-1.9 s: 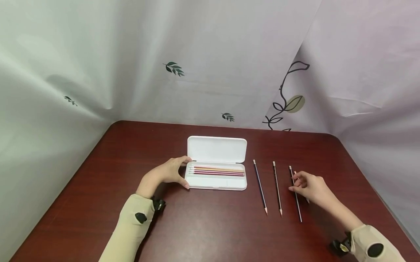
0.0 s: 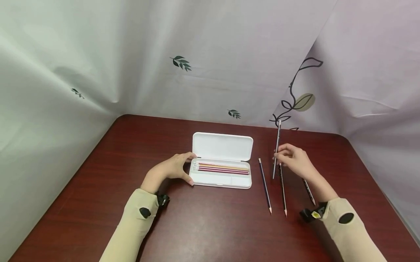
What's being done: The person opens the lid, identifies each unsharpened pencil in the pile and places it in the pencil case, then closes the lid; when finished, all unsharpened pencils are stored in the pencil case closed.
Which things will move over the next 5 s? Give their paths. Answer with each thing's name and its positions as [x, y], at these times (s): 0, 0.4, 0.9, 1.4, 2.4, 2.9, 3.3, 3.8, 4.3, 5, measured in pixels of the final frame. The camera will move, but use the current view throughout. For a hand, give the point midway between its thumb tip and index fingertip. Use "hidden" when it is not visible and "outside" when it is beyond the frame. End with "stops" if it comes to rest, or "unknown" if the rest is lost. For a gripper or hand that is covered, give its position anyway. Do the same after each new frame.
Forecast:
blue-grey unsharpened pencil: [276, 150] [257, 143] [239, 148] [219, 165] [217, 167] [218, 167] stops
left hand: [191, 172] [192, 172] [191, 172] [191, 173] [191, 173] [191, 173] [192, 174] [189, 170] [192, 138] [193, 151]
right hand: [275, 154] [254, 150] [237, 155] [226, 169] [221, 173] [229, 172] [249, 176] [275, 179] [261, 149] [249, 153]

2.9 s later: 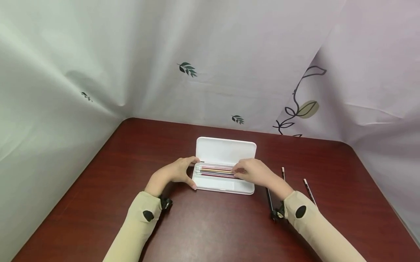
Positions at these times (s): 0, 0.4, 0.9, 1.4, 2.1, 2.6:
white hinged pencil case: [225, 166] [225, 166] [225, 166] [225, 166] [225, 170] [225, 178]
left hand: [195, 177] [195, 177] [193, 173] [196, 142] [197, 155] [199, 175]
right hand: [231, 176] [252, 181] [278, 184] [264, 154] [252, 158] [246, 184]

